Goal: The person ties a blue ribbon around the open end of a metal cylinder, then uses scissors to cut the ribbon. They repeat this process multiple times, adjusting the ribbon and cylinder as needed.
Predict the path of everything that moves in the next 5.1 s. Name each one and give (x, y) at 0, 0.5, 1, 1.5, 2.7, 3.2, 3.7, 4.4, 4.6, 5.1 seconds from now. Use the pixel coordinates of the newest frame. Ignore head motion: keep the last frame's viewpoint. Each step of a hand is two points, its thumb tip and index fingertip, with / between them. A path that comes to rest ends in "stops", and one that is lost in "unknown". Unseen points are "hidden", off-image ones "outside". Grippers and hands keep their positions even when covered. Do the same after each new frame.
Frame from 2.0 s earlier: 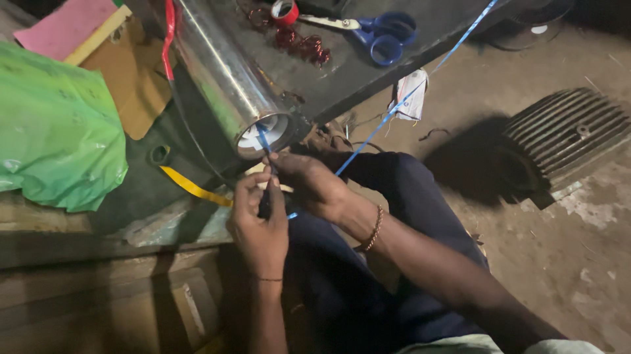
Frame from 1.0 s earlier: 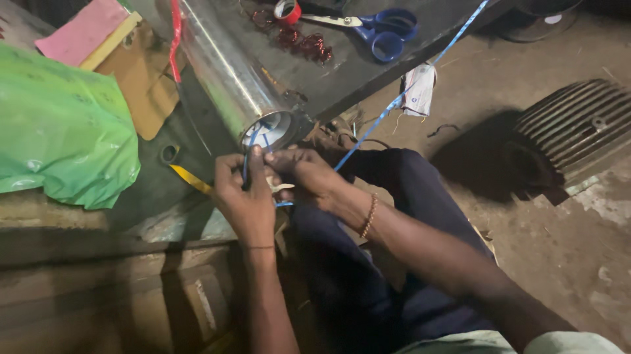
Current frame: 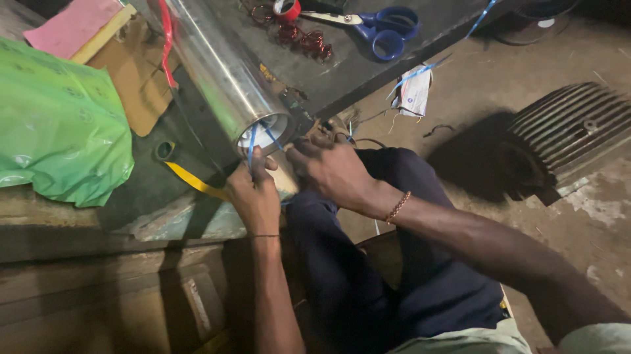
blue ribbon: (275, 141) (341, 124) (365, 110) (313, 208) (380, 100) (368, 114) (268, 188) (377, 111) (370, 124) (374, 125)
left hand: (257, 149)/(271, 165) (260, 200)/(266, 200) (250, 163)/(248, 191) (277, 172)/(278, 168) (285, 163)/(278, 150) (290, 163)/(286, 160) (264, 217)/(271, 198) (302, 156)/(290, 143) (294, 150)/(288, 134) (305, 153)/(299, 139)
right hand: (300, 174)/(286, 146) (319, 178)/(294, 153) (322, 173)/(302, 152) (321, 175)/(302, 162) (302, 161)/(290, 139) (296, 154)/(303, 142) (300, 153)/(293, 138) (292, 156)/(276, 137) (289, 147)/(287, 121) (297, 139)/(276, 86)

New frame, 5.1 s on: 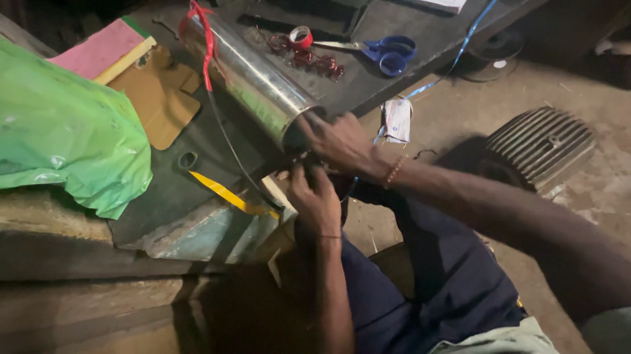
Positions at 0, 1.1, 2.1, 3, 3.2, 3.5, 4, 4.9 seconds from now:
blue ribbon: (380, 135) (415, 90) (382, 133) (341, 181) (415, 84) (415, 90) (397, 100) (369, 130)
left hand: (315, 165)/(307, 153) (308, 154)/(300, 147) (313, 159)/(312, 150) (303, 153)/(296, 149) (307, 155)/(296, 151) (305, 162)/(303, 164) (297, 166)/(294, 156) (287, 171)/(276, 159)
right hand: (309, 150)/(290, 101) (313, 154)/(300, 126) (310, 159)/(297, 114) (313, 154)/(309, 122) (314, 160)/(297, 137) (321, 158)/(309, 135) (325, 174)/(312, 159) (307, 167)/(282, 148)

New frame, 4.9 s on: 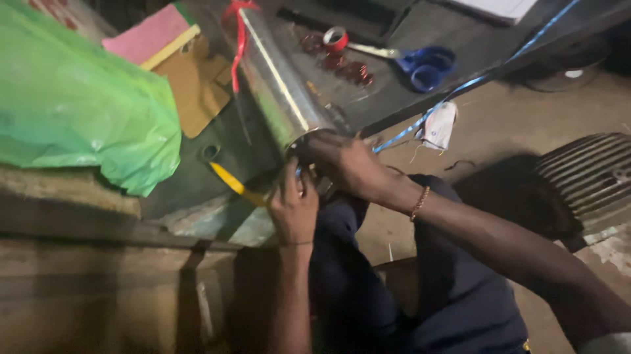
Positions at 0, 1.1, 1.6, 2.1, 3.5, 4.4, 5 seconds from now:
blue ribbon: (392, 142) (396, 140) (362, 200) (452, 113) (454, 115) (425, 120) (383, 198)
left hand: (304, 170)/(295, 158) (315, 164)/(312, 153) (327, 176)/(322, 169) (327, 175)/(319, 163) (339, 172)/(328, 155) (307, 172)/(315, 174) (333, 182)/(336, 183)
right hand: (323, 171)/(300, 150) (324, 166)/(327, 155) (339, 149)/(346, 126) (331, 168)/(325, 143) (327, 159)/(324, 128) (305, 153)/(285, 123) (317, 159)/(298, 132)

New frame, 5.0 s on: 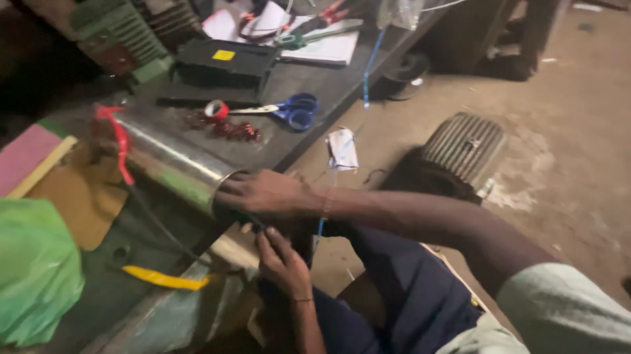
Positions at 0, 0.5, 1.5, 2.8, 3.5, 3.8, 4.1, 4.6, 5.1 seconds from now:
blue ribbon: (321, 224) (291, 216) (309, 191) (308, 197) (310, 189) (307, 187) (306, 188) (334, 237) (331, 222)
blue-handled scissors: (280, 109) (279, 104) (302, 228) (341, 233) (280, 223) (263, 229) (262, 236) (316, 102) hidden
left hand: (270, 230)/(275, 229) (245, 219)/(225, 211) (204, 217)/(196, 212) (246, 228)/(246, 231) (212, 220)/(210, 219) (212, 223)/(209, 221) (211, 228)/(207, 227) (318, 282)/(310, 273) (316, 273)/(313, 266)
right hand: (247, 214)/(218, 197) (287, 118)/(285, 100) (317, 252)/(283, 274) (359, 271)/(330, 269) (289, 252)/(264, 265) (269, 253)/(242, 268) (265, 267)/(243, 276) (332, 150)/(324, 117) (342, 240)/(320, 209)

